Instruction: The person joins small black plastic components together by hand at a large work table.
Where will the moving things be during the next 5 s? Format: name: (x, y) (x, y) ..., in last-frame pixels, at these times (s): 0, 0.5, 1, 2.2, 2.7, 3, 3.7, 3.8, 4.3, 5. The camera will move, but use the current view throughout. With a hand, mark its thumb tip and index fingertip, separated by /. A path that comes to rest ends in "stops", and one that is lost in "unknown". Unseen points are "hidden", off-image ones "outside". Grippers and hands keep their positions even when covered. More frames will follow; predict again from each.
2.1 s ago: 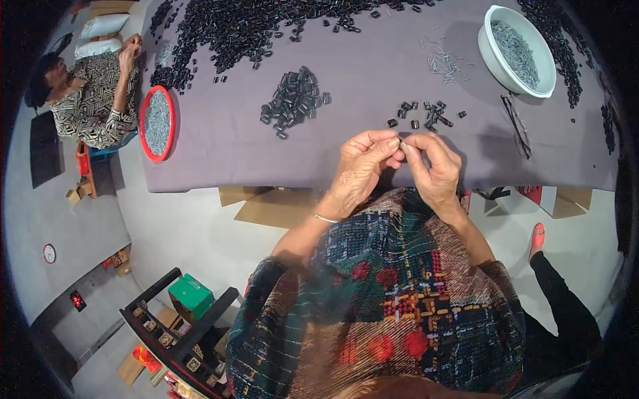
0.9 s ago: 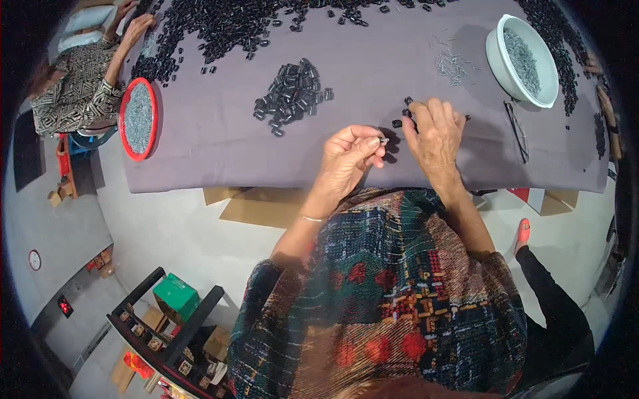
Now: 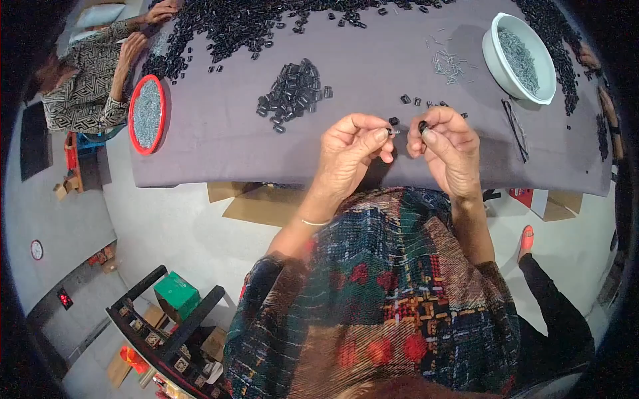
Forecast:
small black plastic insert with spring: (390, 132) (401, 136) (400, 144) (399, 147) (398, 150) (401, 150) (390, 150) (389, 150) hidden hidden
black plastic cap: (423, 127) (423, 140) (415, 148) (407, 149) (404, 150) (403, 150) (393, 150) (392, 150) hidden hidden
left hand: (381, 132)/(383, 124) (390, 137)/(391, 128) (392, 145)/(392, 134) (392, 152)/(392, 141) (390, 153)/(392, 144) (390, 152)/(394, 142) (383, 155)/(383, 148) (382, 155)/(383, 147) (382, 152)/(375, 145) (381, 153)/(372, 146)
right hand: (426, 135)/(426, 120) (427, 150)/(428, 136) (421, 156)/(425, 143) (411, 156)/(416, 146) (411, 156)/(416, 149) (411, 155)/(413, 148) (398, 153)/(397, 144) (397, 153)/(397, 143) (395, 152)/(396, 147) (392, 154)/(392, 149)

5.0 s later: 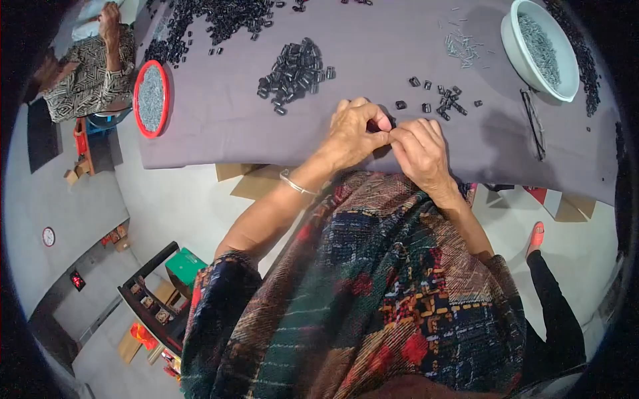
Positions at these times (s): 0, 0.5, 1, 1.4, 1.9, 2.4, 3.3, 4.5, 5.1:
thin metal spring: hidden hidden hidden hidden hidden (461, 79) (454, 103) (460, 116) (456, 119)
left hand: (387, 137)/(378, 130) (369, 98)/(370, 85) (404, 84)/(410, 72) (409, 112)/(405, 102) (413, 123)/(410, 114) (400, 118)/(400, 104) (386, 110)/(383, 100) (407, 109)/(411, 100) (421, 91)/(421, 84)
right hand: (399, 140)/(398, 134) (448, 111)/(448, 104) (472, 74)/(473, 66) (467, 86)/(469, 80) (464, 82)/(466, 76) (469, 85)/(471, 78) (458, 108)/(458, 102) (462, 123)/(463, 118) (462, 124)/(464, 120)

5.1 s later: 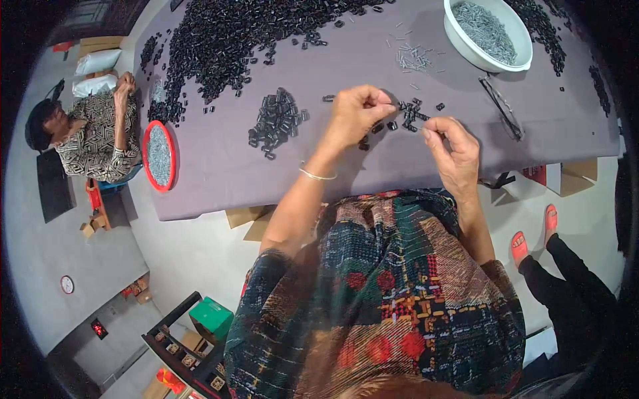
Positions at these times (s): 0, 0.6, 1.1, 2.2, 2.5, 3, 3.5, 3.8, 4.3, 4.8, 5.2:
small black plastic insert: (395, 107) (386, 134) (383, 147) (361, 156) (361, 154) (351, 156) (353, 156) (353, 152) (364, 151) (367, 151) (369, 153)
thin metal spring: (420, 128) (390, 135) (386, 149) (365, 155) (365, 153) (355, 155) (356, 155) (356, 151) (368, 150) (372, 150) (375, 153)
black plastic cap: hidden hidden hidden hidden hidden (397, 127) (387, 134) (395, 140) (399, 141) (394, 148) (394, 149)
left hand: (388, 110)/(387, 104) (375, 135)/(375, 130) (375, 149)/(375, 146) (354, 156)/(355, 153) (354, 155)/(354, 150) (345, 156)/(344, 153) (347, 156)/(346, 155) (346, 153)/(344, 151) (356, 153)/(354, 148) stops
right hand: (427, 130)/(428, 125) (398, 137)/(401, 133) (394, 151)/(394, 147) (396, 134)/(391, 122) (391, 132)/(384, 127) (394, 129)/(389, 118) (387, 143)/(378, 130) (394, 151)/(388, 129) (401, 153)/(396, 132) (398, 157)/(395, 140) (398, 158)/(394, 141)

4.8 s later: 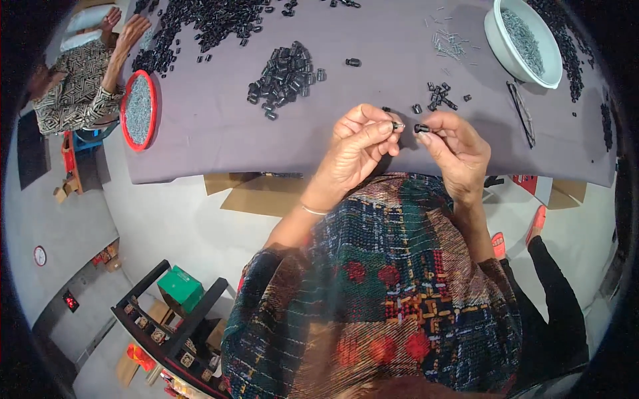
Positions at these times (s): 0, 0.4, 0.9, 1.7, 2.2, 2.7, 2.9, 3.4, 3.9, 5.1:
small black plastic insert: (394, 126) (396, 128) (395, 132) (406, 140) (402, 139) (398, 141) (401, 138) (402, 136) (401, 127) hidden
thin metal spring: (400, 126) (402, 129) (402, 133) (410, 141) hidden hidden hidden hidden hidden hidden
black plastic cap: (421, 129) (421, 129) (432, 133) (417, 142) (411, 141) (403, 143) (407, 139) (406, 137) (406, 127) (378, 121)
left hand: (384, 123)/(383, 119) (385, 126)/(384, 120) (384, 130)/(383, 125) (397, 138)/(394, 132) (394, 138)/(394, 132) (392, 139)/(393, 136) (394, 138)/(396, 135) (393, 137)/(393, 130) (392, 131)/(394, 126) (372, 130)/(364, 121)
right hand: (423, 139)/(425, 121) (423, 139)/(424, 121) (437, 139)/(430, 121) (422, 148)/(424, 135) (418, 148)/(420, 136) (413, 148)/(413, 138) (414, 146)/(415, 135) (412, 143)/(416, 134) (408, 135)/(411, 126) (383, 125)/(382, 117)

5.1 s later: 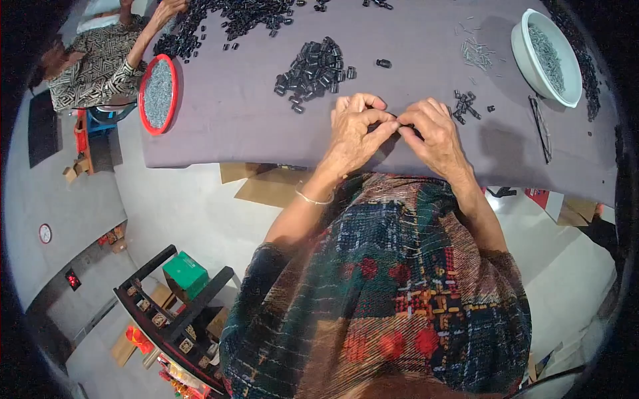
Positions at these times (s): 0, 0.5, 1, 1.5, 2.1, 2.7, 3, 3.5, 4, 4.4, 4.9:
black plastic cap: (383, 63) (383, 63) (383, 63) (383, 63) (387, 62) (417, 86) (417, 100) (390, 77) hidden hidden hidden
thin metal spring: hidden hidden hidden hidden (481, 81) (473, 97) (467, 104) (471, 118) (470, 125) (461, 126) (462, 120)
left hand: (394, 132)/(387, 123) (395, 133)/(381, 124) (398, 136)/(391, 126) (333, 68)/(333, 62) (373, 69)/(376, 59) (406, 94)/(404, 82) (406, 107)/(405, 91) (373, 84)/(374, 77) (421, 110)/(420, 97) (452, 129)/(453, 119) (457, 116)/(453, 122)
right hand: (406, 129)/(406, 121) (402, 131)/(402, 123) (415, 136)/(408, 120) (486, 81)/(489, 77) (489, 84)/(491, 81) (478, 103)/(479, 98) (474, 110)/(475, 104) (476, 123)/(477, 115) (472, 131)/(476, 122) (462, 132)/(465, 120) (464, 127)/(465, 120)

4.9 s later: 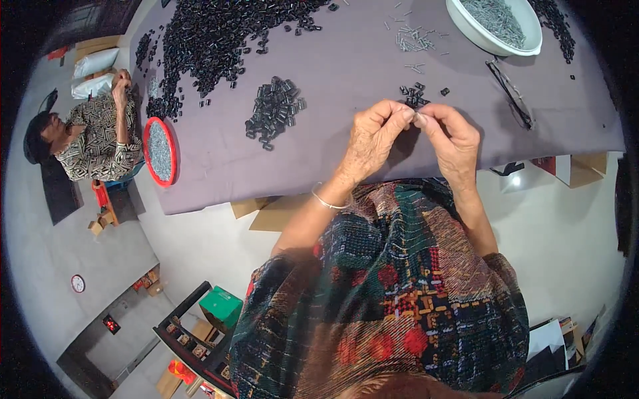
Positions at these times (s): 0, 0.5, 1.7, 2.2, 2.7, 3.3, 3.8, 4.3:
thin metal spring: (416, 114) (414, 114) (404, 121) (422, 118) (419, 119) (393, 136) (394, 141) (424, 125)
thin metal spring: (413, 113) (411, 112) hidden (370, 96) stops
black plastic cap: (364, 119) (364, 119) (364, 119) (364, 119) (369, 123) (383, 135) (385, 141) (373, 114)
left hand: (406, 112)/(409, 119) (403, 111)/(406, 120) (386, 107)/(383, 105) (340, 109)/(336, 103) (371, 130)/(366, 118) (374, 134)/(380, 126) (376, 142)/(382, 132) (369, 120)/(369, 107)
right hand: (421, 120)/(420, 112) (418, 118)/(420, 111) (417, 121)/(419, 120) (428, 122)/(429, 118) (426, 119)/(427, 119) (403, 137)/(407, 133) (402, 142)/(405, 139) (427, 127)/(430, 124)

